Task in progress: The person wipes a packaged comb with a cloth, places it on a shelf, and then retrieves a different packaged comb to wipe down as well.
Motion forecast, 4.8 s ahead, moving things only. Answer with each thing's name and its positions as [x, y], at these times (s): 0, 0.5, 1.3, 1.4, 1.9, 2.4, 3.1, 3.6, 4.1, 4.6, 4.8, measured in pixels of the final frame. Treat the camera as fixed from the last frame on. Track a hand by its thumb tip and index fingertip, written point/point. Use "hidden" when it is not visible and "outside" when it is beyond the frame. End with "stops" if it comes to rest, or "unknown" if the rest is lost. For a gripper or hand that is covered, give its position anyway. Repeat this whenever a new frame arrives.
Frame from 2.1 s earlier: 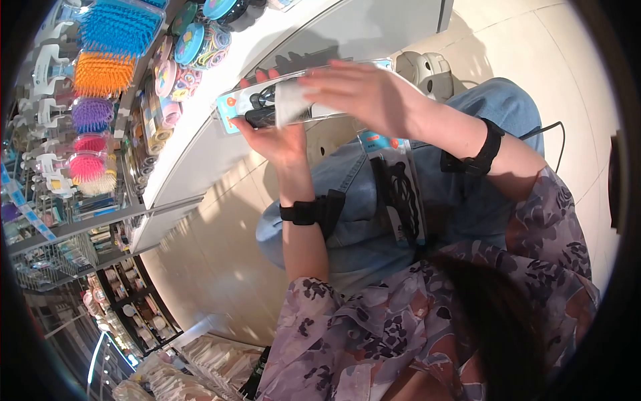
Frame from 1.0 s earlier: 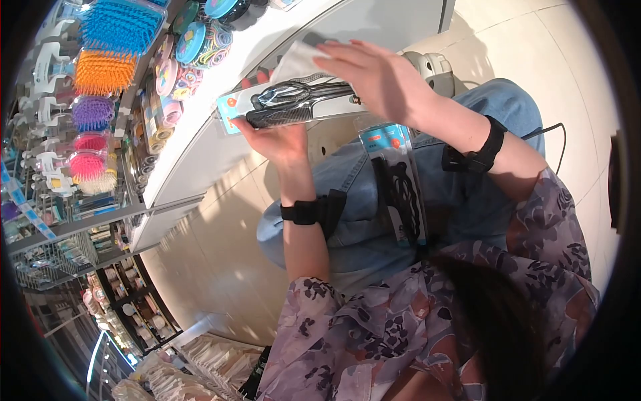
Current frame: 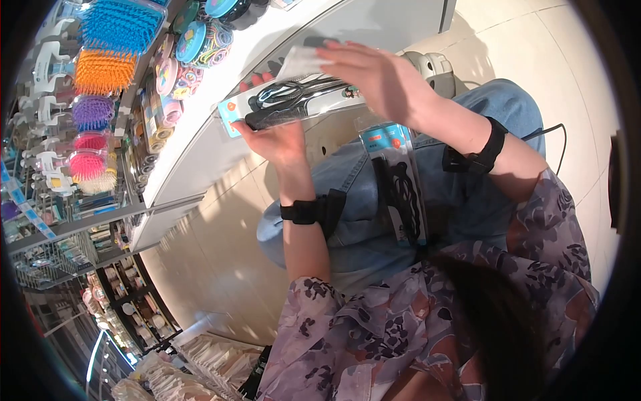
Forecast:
packaged black comb set: [301, 98] [297, 94] [296, 95] [297, 94] [299, 99] [298, 103] [274, 86] [270, 83] [284, 88] stops
white wiping cloth: [301, 62] [308, 46] [313, 60] [333, 60] [371, 109] [379, 122] [370, 95] [366, 88] [388, 107] [395, 122] [370, 52]
left hand: [233, 119]/[243, 84] [225, 125]/[237, 87] [227, 124]/[241, 87] [227, 123]/[241, 86] [228, 123]/[243, 85] [226, 118]/[241, 80] [240, 107]/[249, 71] [235, 109]/[246, 72] [289, 94]/[294, 66] [257, 98]/[268, 71] [257, 97]/[269, 70]
right hand: [365, 85]/[331, 71] [364, 75]/[334, 59] [355, 101]/[320, 76] [351, 82]/[329, 51] [350, 83]/[358, 67] [346, 64]/[362, 74] [365, 30]/[365, 42] [369, 30]/[358, 61] [369, 24]/[353, 30] [346, 56]/[360, 63] [371, 28]/[368, 29]

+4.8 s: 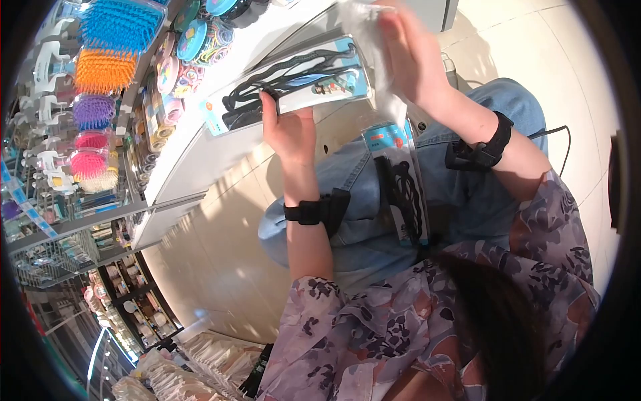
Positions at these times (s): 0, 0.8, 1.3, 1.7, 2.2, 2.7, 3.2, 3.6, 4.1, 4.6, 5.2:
packaged black comb set: [286, 84] [291, 99] [295, 90] [305, 94] [310, 97] [303, 89] [284, 93] [283, 94] [276, 97] [285, 94] [280, 92]
white wiping cloth: [373, 50] [350, 65] [375, 54] [393, 40] [358, 57] [341, 71] [343, 68] [349, 71] [348, 75] [348, 76] [346, 82]
left hand: [258, 95]/[270, 69] [302, 96]/[330, 71] [264, 97]/[292, 62] [282, 94]/[302, 68] [308, 96]/[320, 68] [306, 91]/[290, 62] [279, 94]/[274, 65] [266, 93]/[272, 69] [262, 94]/[263, 73] [275, 91]/[272, 69] [278, 94]/[272, 70]
right hand: [374, 26]/[371, 27] [353, 56]/[347, 48] [374, 21]/[370, 27] [403, 2]/[390, 15] [373, 24]/[351, 38] [338, 60]/[327, 83] [332, 86]/[341, 74] [335, 90]/[344, 69] [335, 92]/[343, 76] [337, 95]/[341, 88] [345, 97]/[342, 94]

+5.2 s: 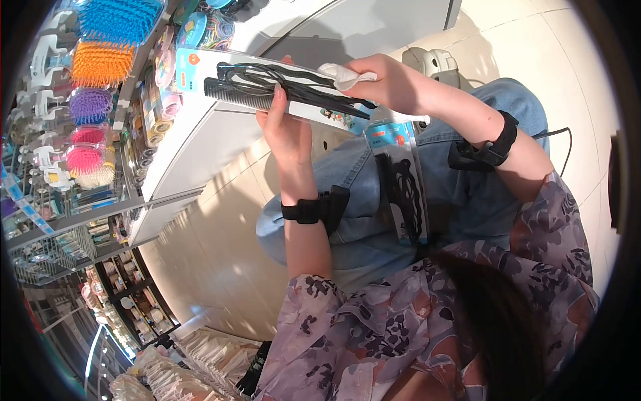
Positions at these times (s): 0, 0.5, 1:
white wiping cloth: [349, 77] [347, 88] [347, 93]
left hand: [279, 88]/[273, 64] [265, 92]/[274, 62] unknown

